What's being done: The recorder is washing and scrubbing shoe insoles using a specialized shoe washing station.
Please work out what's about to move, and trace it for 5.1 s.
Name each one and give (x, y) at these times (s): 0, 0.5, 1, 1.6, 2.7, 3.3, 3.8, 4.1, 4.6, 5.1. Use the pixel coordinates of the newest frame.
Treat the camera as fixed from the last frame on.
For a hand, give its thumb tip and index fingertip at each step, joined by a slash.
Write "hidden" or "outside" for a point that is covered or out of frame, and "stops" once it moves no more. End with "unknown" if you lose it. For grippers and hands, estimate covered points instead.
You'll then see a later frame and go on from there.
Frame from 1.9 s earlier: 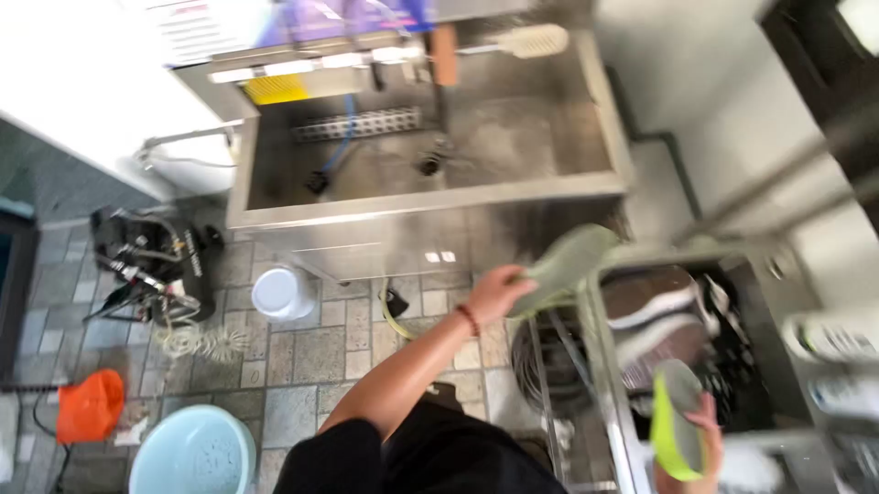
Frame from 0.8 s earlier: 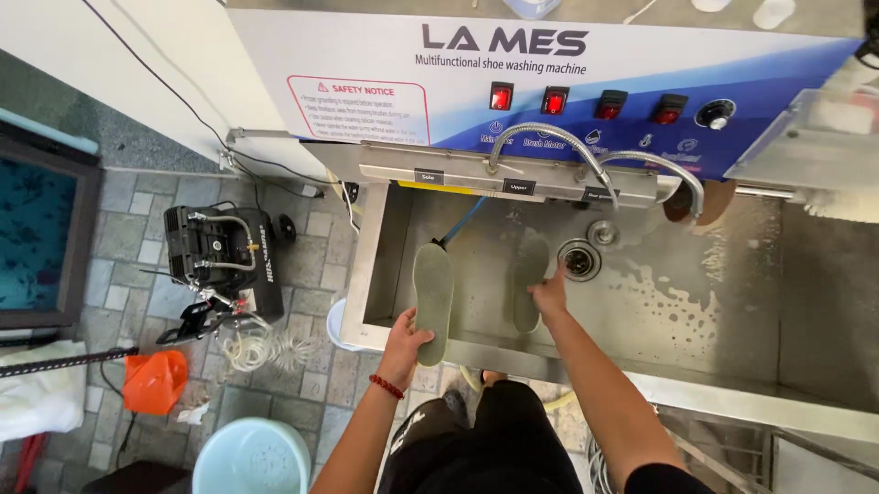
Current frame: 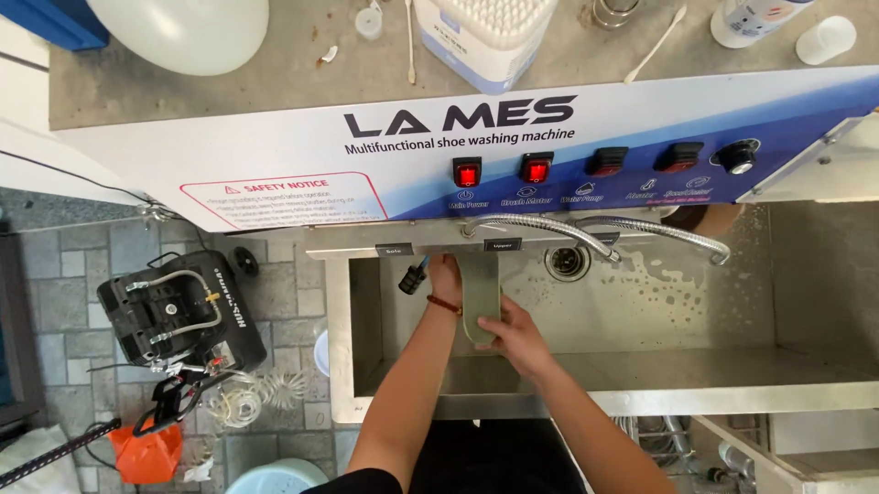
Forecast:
grey insole with neon green underside: (481, 285) (484, 286) (493, 294) (478, 251) (486, 246) (489, 252) (492, 258) (493, 262) (494, 293) (489, 270)
left hand: (452, 244)/(464, 240) (473, 251)/(468, 234) (436, 245)/(476, 231) (433, 223)/(457, 207) (465, 234)/(467, 224) (469, 228)/(469, 221) (484, 248)/(482, 243) (462, 233)/(478, 222) (458, 254)/(482, 237) (478, 263)/(479, 237)
right hand: (482, 320)/(478, 294) (482, 313)/(479, 292) (494, 330)/(491, 305) (486, 241)/(476, 237) (508, 233)/(490, 229) (509, 216)/(486, 211) (494, 248)/(491, 240) (500, 284)/(497, 268) (493, 343)/(486, 319) (496, 299)/(484, 278)

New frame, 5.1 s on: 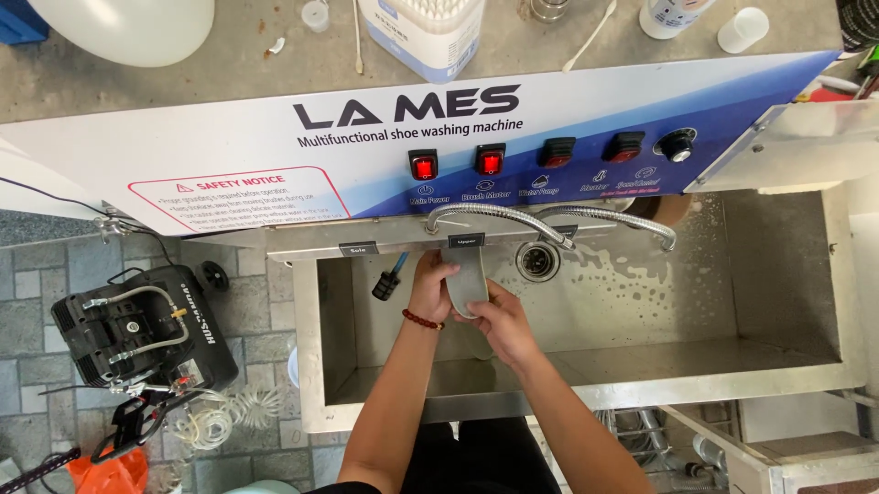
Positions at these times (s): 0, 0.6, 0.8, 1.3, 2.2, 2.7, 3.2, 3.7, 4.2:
grey insole with neon green underside: (466, 274) (472, 274) (473, 291) (468, 267) (464, 276) (462, 281) (486, 304) (477, 284) (469, 268)
left hand: (454, 268)/(454, 243) (450, 228)/(452, 216) (456, 269)/(451, 231) (448, 252)/(446, 227) (445, 235)/(441, 220) (425, 234)/(442, 223) (448, 253)/(453, 246) (454, 240)/(470, 240) (443, 238)/(460, 228)
right hand: (473, 303)/(461, 283) (475, 302)/(465, 284) (478, 338)/(469, 315) (469, 290)/(460, 277) (471, 217)/(460, 218) (464, 304)/(452, 286) (492, 348)/(499, 322) (477, 326)/(497, 294) (475, 281)/(478, 255)

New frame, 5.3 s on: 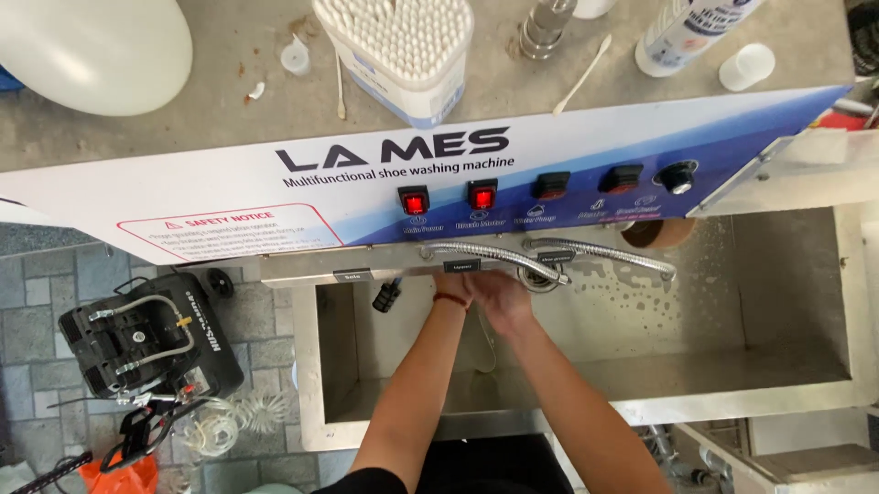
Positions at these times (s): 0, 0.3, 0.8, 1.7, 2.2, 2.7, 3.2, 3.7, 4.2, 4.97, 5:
grey insole with neon green underside: (453, 277) (448, 271) hidden hidden (445, 283) (449, 304) (470, 330) (467, 304) (467, 291) stops
left hand: (470, 257)/(474, 249) (426, 306)/(429, 299) (378, 358)/(385, 350) (440, 256)/(458, 261) (430, 252)/(448, 260) (419, 252)/(438, 250) (452, 274)/(460, 276) (446, 244)/(461, 241) (441, 249)/(452, 247) stops
right hand: (490, 272)/(477, 267) (481, 298)/(488, 291) (437, 275)/(451, 247) (432, 281)/(435, 280) (435, 292)/(436, 285) (439, 335)/(449, 326) (475, 379)/(481, 363) (485, 322)/(467, 319) (476, 286)/(457, 290) (461, 245)/(451, 247) (460, 245)/(450, 247)

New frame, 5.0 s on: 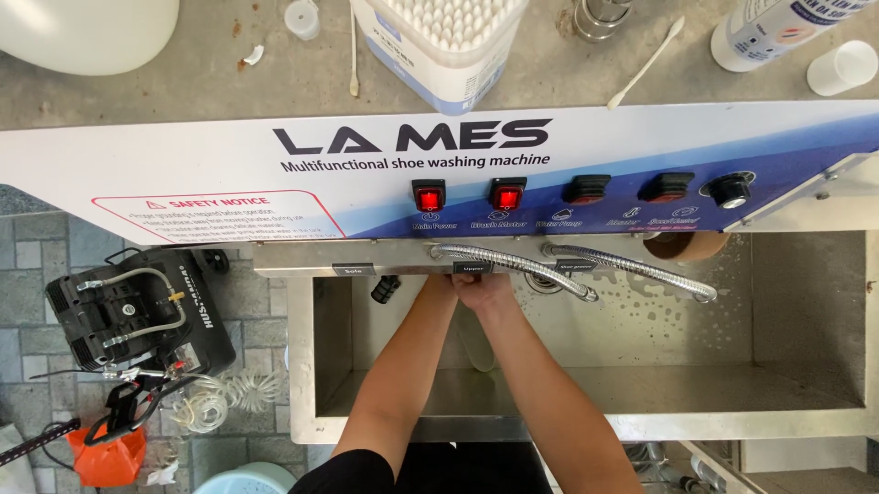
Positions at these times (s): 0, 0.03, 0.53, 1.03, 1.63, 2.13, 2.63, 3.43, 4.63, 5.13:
grey insole with neon green underside: (483, 294) (483, 294) (480, 296) (482, 326) (477, 301) (473, 317) (463, 341) (477, 301) (490, 328) (486, 319)
left hand: (457, 245)/(470, 245) (457, 246)/(469, 245) (458, 248)/(478, 257) (464, 273)/(461, 252) (467, 292)/(476, 291) (439, 293)/(451, 289) (424, 261)/(449, 251) (469, 271)/(472, 249) (456, 267)/(463, 265) (482, 289)/(492, 274)
right hand: (487, 243)/(477, 245) (486, 243)/(476, 244) (488, 293)/(476, 295) (507, 347)/(488, 340) (474, 319)/(464, 305) (474, 350)/(466, 337) (477, 401)/(469, 381) (476, 340)/(472, 328) (508, 378)/(514, 348) (484, 360)/(511, 326)

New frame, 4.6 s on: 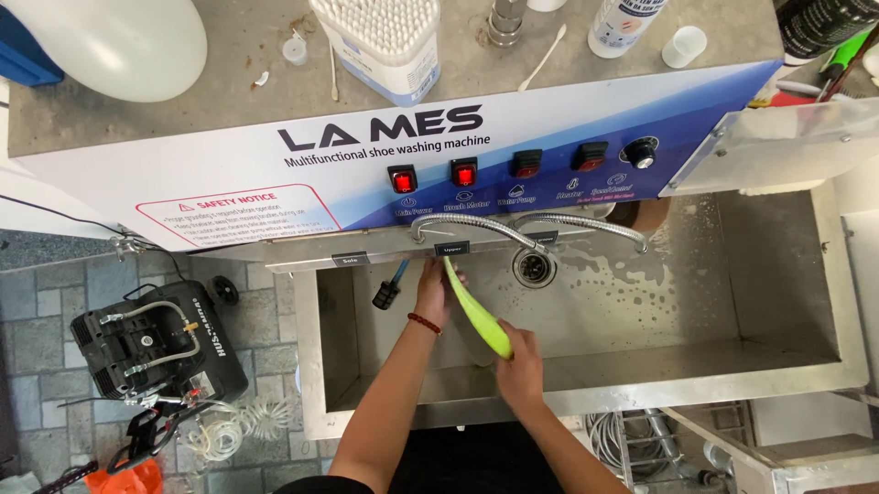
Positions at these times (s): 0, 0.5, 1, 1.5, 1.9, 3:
grey insole with neon green underside: (477, 312) (470, 301) (468, 282) (462, 253) (467, 264) (480, 294)
left hand: (441, 259)/(448, 258) (464, 273)/(472, 260) (465, 268)/(469, 264) (433, 224)/(446, 215) (429, 222)/(447, 210) (465, 252)/(469, 241)
right hand: (497, 356)/(500, 327) (471, 338)/(495, 308) (460, 295)/(475, 273) (486, 222)/(467, 215) (488, 208)/(470, 204) (499, 343)/(493, 314)

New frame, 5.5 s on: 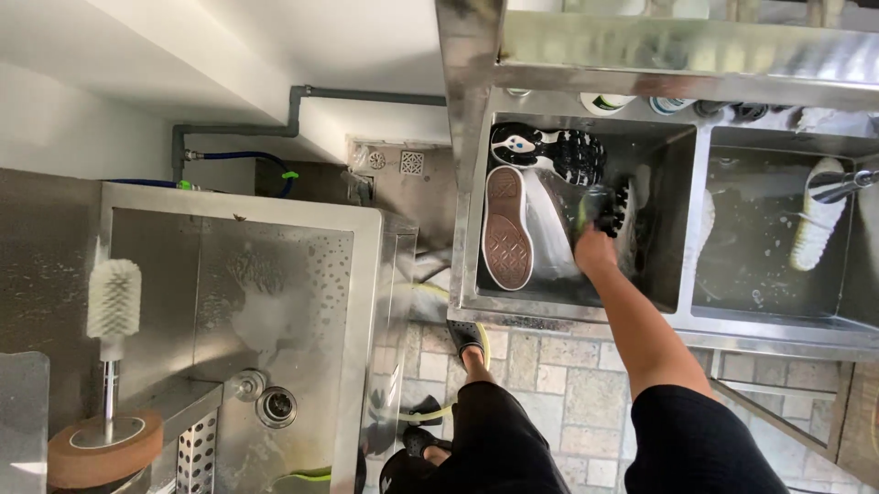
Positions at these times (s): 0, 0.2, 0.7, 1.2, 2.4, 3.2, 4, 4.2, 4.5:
grey insole with neon green underside: (302, 482) (302, 482) (302, 482) (302, 482) outside outside hidden hidden hidden
right hand: (583, 233)/(589, 226) (571, 242)/(573, 236) (574, 253)/(582, 256) (367, 302)/(361, 282) outside outside outside outside outside

